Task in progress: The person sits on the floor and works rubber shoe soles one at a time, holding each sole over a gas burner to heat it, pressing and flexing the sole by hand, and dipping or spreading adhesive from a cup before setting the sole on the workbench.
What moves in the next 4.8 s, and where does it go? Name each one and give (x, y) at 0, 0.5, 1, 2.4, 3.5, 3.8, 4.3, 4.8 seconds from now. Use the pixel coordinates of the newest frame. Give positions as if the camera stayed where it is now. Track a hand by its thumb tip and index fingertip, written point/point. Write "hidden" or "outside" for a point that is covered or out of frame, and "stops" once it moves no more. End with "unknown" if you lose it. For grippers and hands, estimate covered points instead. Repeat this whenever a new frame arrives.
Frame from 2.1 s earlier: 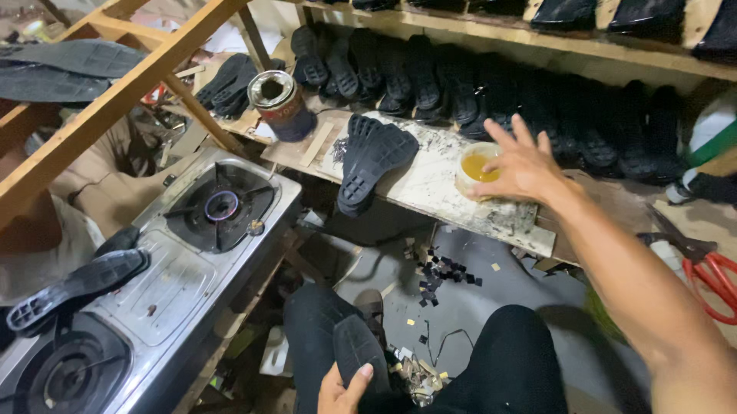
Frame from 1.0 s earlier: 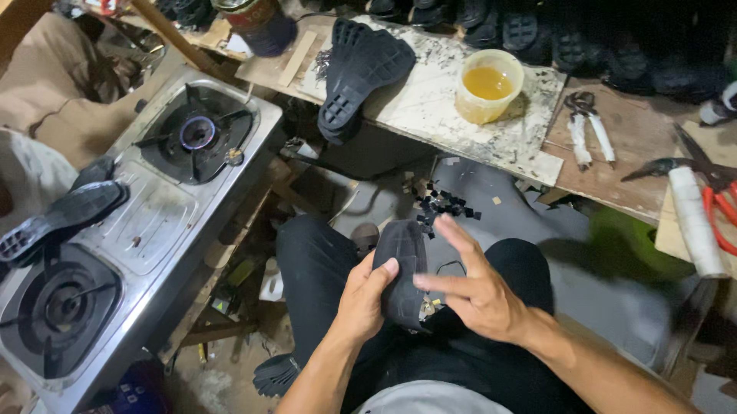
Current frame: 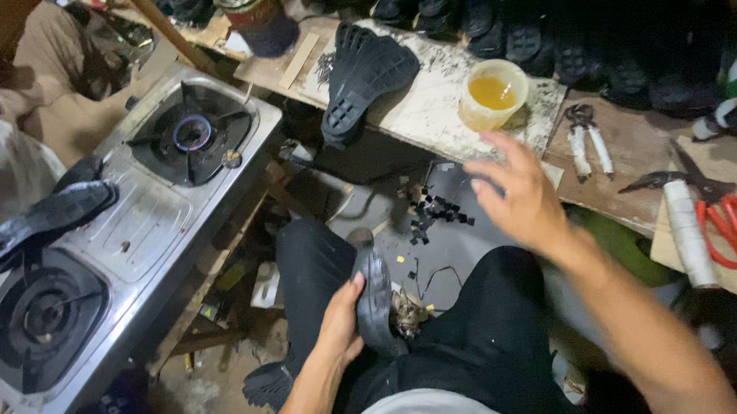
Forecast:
black rubber shoe sole: (375, 301) (371, 291) (405, 279) (378, 249) (420, 270) (398, 289) (405, 285) (415, 292)
left hand: (361, 276)/(380, 273) (377, 309)/(385, 291) (400, 292)/(409, 259) (382, 270)/(387, 238) (413, 299)/(421, 261) (398, 291)/(396, 251) (398, 285)/(401, 240) (412, 303)/(414, 258)
right hand: (479, 186)/(473, 168) (478, 115)/(493, 97) (439, 299)/(413, 286) (439, 291)/(415, 283) (433, 233)/(427, 197) (458, 129)/(477, 82) (463, 209)/(457, 188) (452, 255)/(419, 240)

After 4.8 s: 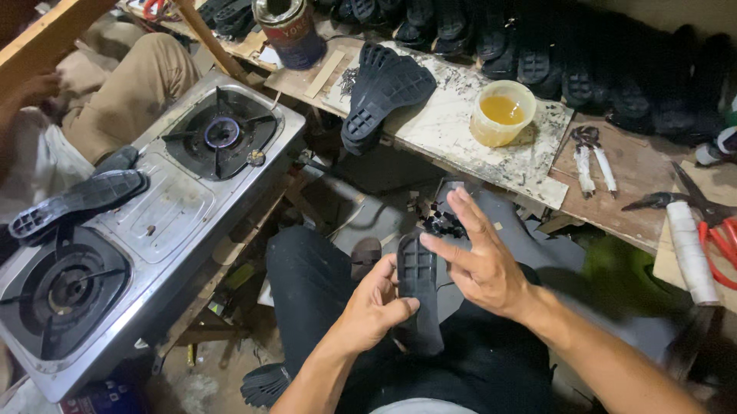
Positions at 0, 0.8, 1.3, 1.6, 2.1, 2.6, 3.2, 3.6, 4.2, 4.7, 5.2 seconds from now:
black rubber shoe sole: (418, 294) (413, 290) (408, 293) (395, 280) (393, 258) (381, 246) (392, 310) (379, 302) (383, 297) (387, 296) (398, 274)
left hand: (415, 304)/(420, 261) (408, 311)/(423, 268) (403, 315)/(412, 264) (391, 301)/(395, 252) (395, 279)/(386, 232) (410, 289)/(387, 237) (341, 286)/(402, 271) (316, 290)/(383, 258) (308, 280)/(387, 249) (313, 275)/(396, 243) (332, 251)/(399, 224)
right hand: (456, 261)/(425, 243) (444, 286)/(422, 264) (445, 287)/(419, 271) (449, 289)/(425, 286) (450, 283)/(427, 276) (433, 287)/(431, 239) (436, 237)/(426, 201) (472, 137)/(490, 108) (400, 313)/(388, 290) (405, 306)/(397, 280) (390, 360)/(382, 322)

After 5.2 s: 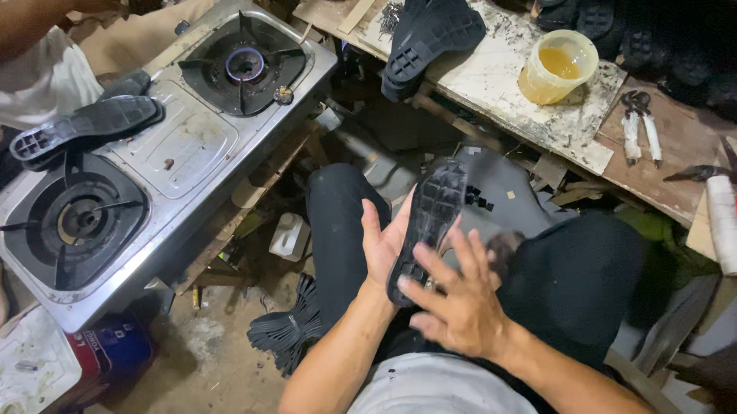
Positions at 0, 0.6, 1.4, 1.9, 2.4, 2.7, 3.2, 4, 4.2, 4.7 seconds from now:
black rubber shoe sole: (427, 230) (407, 198) outside outside hidden hidden hidden hidden hidden hidden
black rubber shoe sole: (435, 40) (435, 40) (435, 40) (435, 40) (435, 40) (438, 41) (381, 193) (438, 177) (444, 184) (443, 182)
left hand: (361, 202)/(431, 180) (354, 190)/(373, 150) (332, 190)/(324, 169) (359, 159)/(359, 146) (341, 193)/(340, 180) (349, 187)/(347, 177) (374, 191)/(385, 197) (428, 182)/(436, 161) (431, 185)/(441, 164) (431, 182)/(440, 165)
right hand: (416, 312)/(410, 275) (416, 282)/(426, 233) outside outside (388, 92)/(380, 51) (403, 96)/(398, 59) (461, 163)/(460, 146) (477, 192)/(468, 161) (485, 184)/(463, 158) (477, 215)/(453, 198)

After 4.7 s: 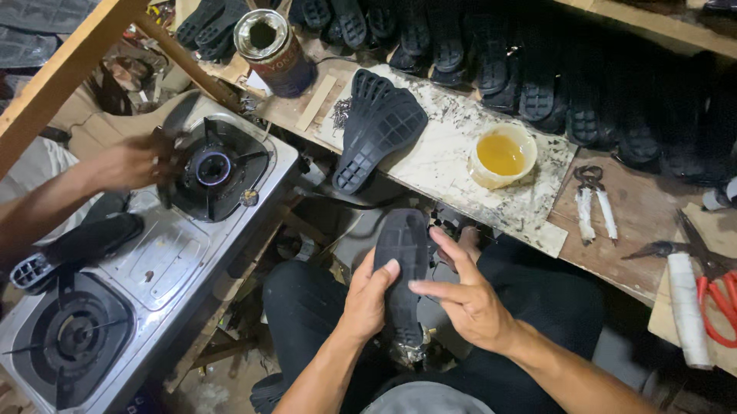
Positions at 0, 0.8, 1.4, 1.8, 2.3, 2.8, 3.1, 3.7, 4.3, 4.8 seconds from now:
black rubber shoe sole: (402, 274) (408, 269) (390, 249) (380, 227) (417, 288) (405, 279) (402, 282) (420, 290) (407, 273) (401, 266)
left hand: (395, 266)/(405, 243) (402, 289)/(418, 255) (389, 263)/(397, 229) (387, 239)/(382, 209) (356, 275)/(398, 273) (403, 287)/(412, 259) (400, 287)/(401, 244) (415, 301)/(427, 249) (406, 293)/(415, 246) (403, 288)/(407, 229)
right hand: (443, 295)/(414, 287) (445, 276)/(420, 254) (450, 281)/(430, 287) (444, 288)/(414, 286) (467, 251)/(467, 195) (479, 188)/(493, 154) (482, 203)/(490, 200) (458, 254)/(433, 233) (443, 273)/(429, 253) (451, 267)/(427, 258)

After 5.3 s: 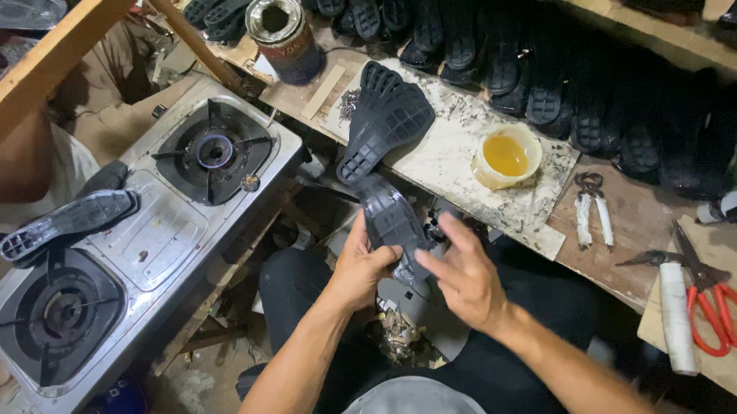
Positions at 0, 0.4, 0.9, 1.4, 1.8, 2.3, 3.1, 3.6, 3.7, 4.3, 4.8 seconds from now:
black rubber shoe sole: (390, 225) (382, 217) (387, 289) (382, 285) (384, 286) (390, 257) (362, 214) (373, 211) (377, 206) outside outside
left hand: (397, 253)/(386, 201) (414, 269)/(386, 218) (331, 258)/(400, 243) (318, 260)/(392, 234) (326, 251)/(400, 229) (319, 243)/(390, 220) (295, 244)/(337, 189) (313, 248)/(338, 182) (333, 256)/(348, 188) (312, 248)/(302, 223) (320, 241)/(316, 224)
right hand: (441, 266)/(420, 252) (428, 265)/(431, 221) (457, 215)/(460, 184) (441, 256)/(434, 224) (411, 273)/(403, 242) (390, 326)/(378, 292) (378, 304)/(380, 262) (378, 263)/(397, 208) (382, 258)/(401, 203) outside outside

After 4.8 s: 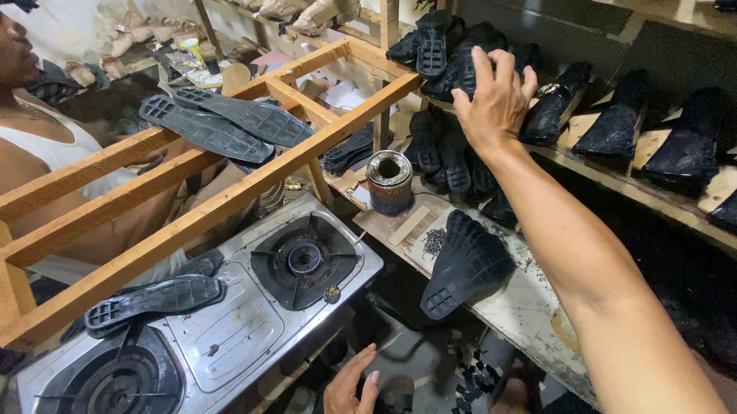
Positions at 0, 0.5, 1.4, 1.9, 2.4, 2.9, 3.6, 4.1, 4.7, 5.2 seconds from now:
black rubber shoe sole: (471, 63) (463, 86) (463, 86) hidden hidden hidden hidden hidden hidden hidden
black rubber shoe sole: (468, 275) (468, 275) outside outside outside outside (459, 401) (460, 404) (472, 407) (457, 375)
left hand: (377, 368)/(375, 348) (375, 375)/(375, 358) (393, 390)/(417, 413) (415, 405)/(425, 392) outside/(468, 409) (453, 408)/(470, 392) (419, 363)/(439, 355) outside/(447, 399) outside/(465, 378) (446, 386)/(447, 351)
right hand: (445, 81)/(470, 23) (428, 283)/(422, 246) (532, 342)/(550, 317) (548, 364)/(553, 363) (524, 409)/(499, 384) outside/(500, 391) outside (561, 357)/(577, 335) outside outside

